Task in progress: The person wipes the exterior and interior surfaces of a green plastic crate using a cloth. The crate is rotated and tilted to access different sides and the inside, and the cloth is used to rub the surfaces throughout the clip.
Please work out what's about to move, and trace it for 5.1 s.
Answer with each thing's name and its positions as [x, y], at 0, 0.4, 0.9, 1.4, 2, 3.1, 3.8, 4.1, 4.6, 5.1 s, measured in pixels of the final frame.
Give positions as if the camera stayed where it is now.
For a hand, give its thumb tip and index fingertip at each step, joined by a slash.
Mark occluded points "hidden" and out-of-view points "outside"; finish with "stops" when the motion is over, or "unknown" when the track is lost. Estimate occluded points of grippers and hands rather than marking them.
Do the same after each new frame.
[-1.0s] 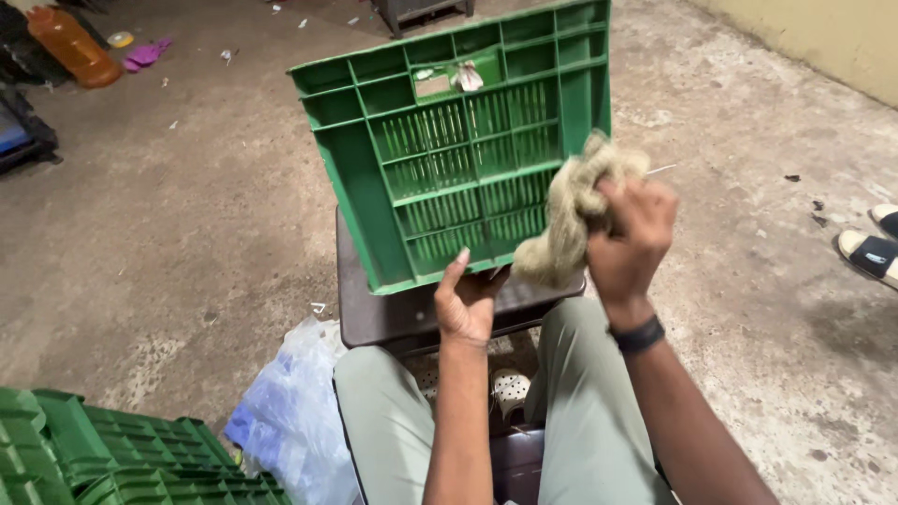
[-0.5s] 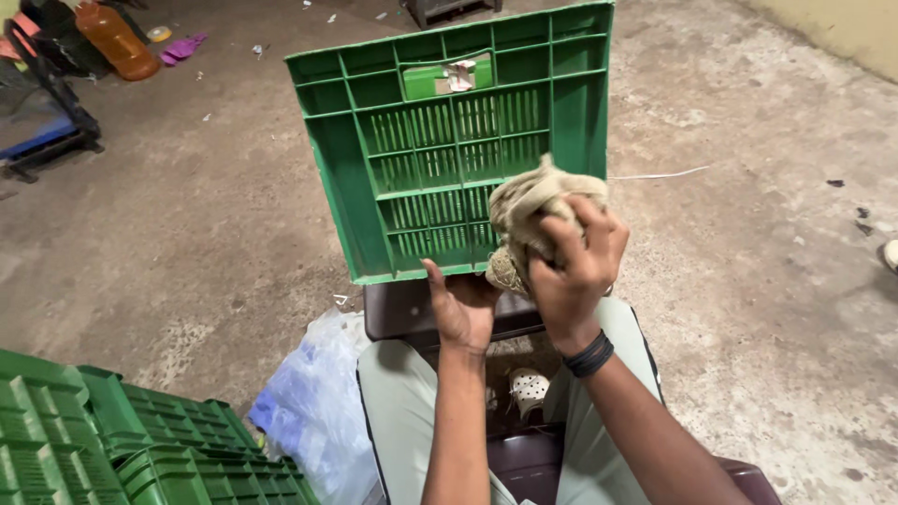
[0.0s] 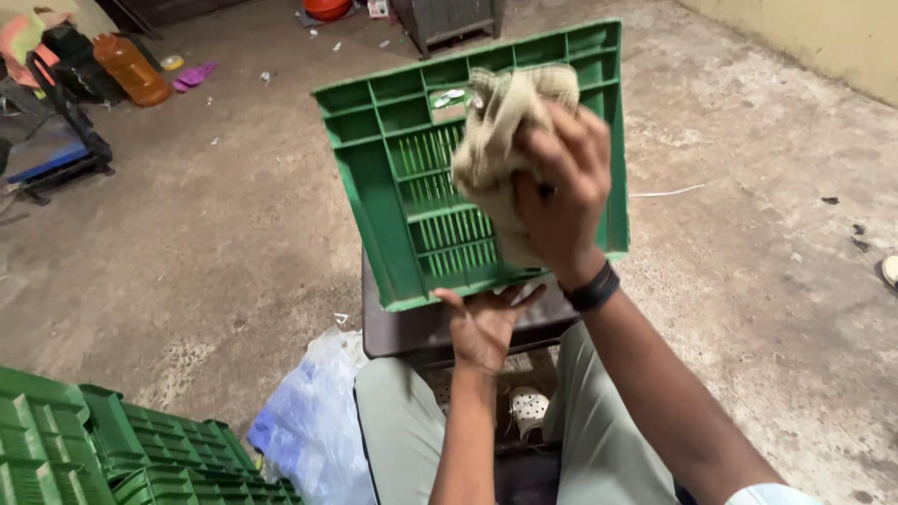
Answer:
green plastic crate: [474, 175] [494, 171] [496, 183] [486, 172] [508, 172] [416, 232] [472, 205] [508, 214] [497, 208] [460, 142]
beige cloth: [502, 140] [481, 169] [519, 269] [480, 285] [373, 186] [512, 126] [510, 290] [550, 302] [653, 300] [582, 224]
left hand: [431, 289]/[498, 249] [447, 301]/[508, 257] [446, 299]/[494, 271] [494, 290]/[513, 268] [472, 287]/[503, 267] [391, 346]/[413, 321] [312, 218]/[327, 217] [326, 180]/[337, 181] [304, 289]/[322, 268] unknown
right hand: [523, 154]/[520, 130] [470, 203]/[471, 169] [536, 291]/[530, 265] [468, 316]/[457, 294] [365, 215]/[353, 205] [528, 105]/[526, 60] [517, 266]/[509, 246] [581, 286]/[591, 264] [655, 266]/[650, 249] [581, 178]/[571, 178]

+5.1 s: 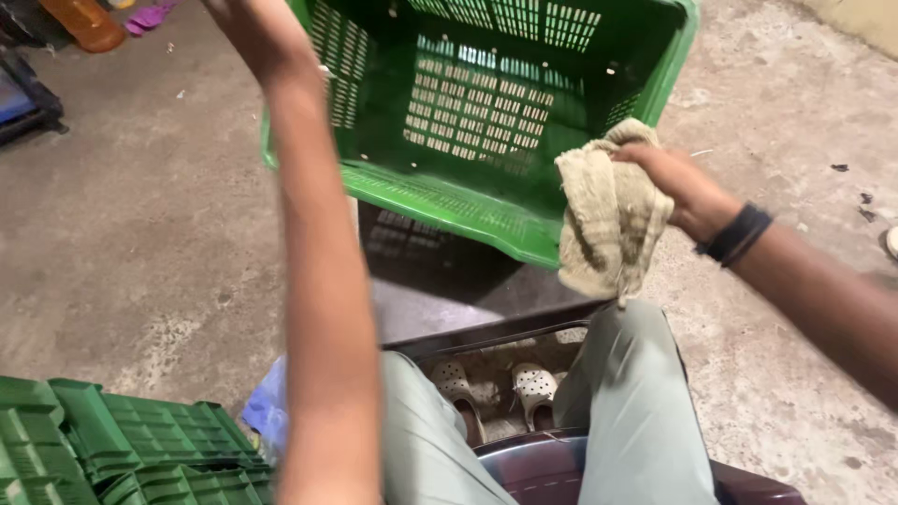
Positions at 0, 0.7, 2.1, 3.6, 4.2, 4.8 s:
green plastic crate: [477, 112] [487, 174] [526, 113] [504, 116] [506, 150] [498, 151]
beige cloth: [612, 210] [630, 267] [402, 123] [595, 219] [486, 227] [469, 89]
right hand: [615, 158]/[602, 158] [606, 230]/[590, 173] [414, 98]/[402, 49] [597, 213]/[582, 187] [502, 265]/[489, 247] [499, 134]/[486, 110]

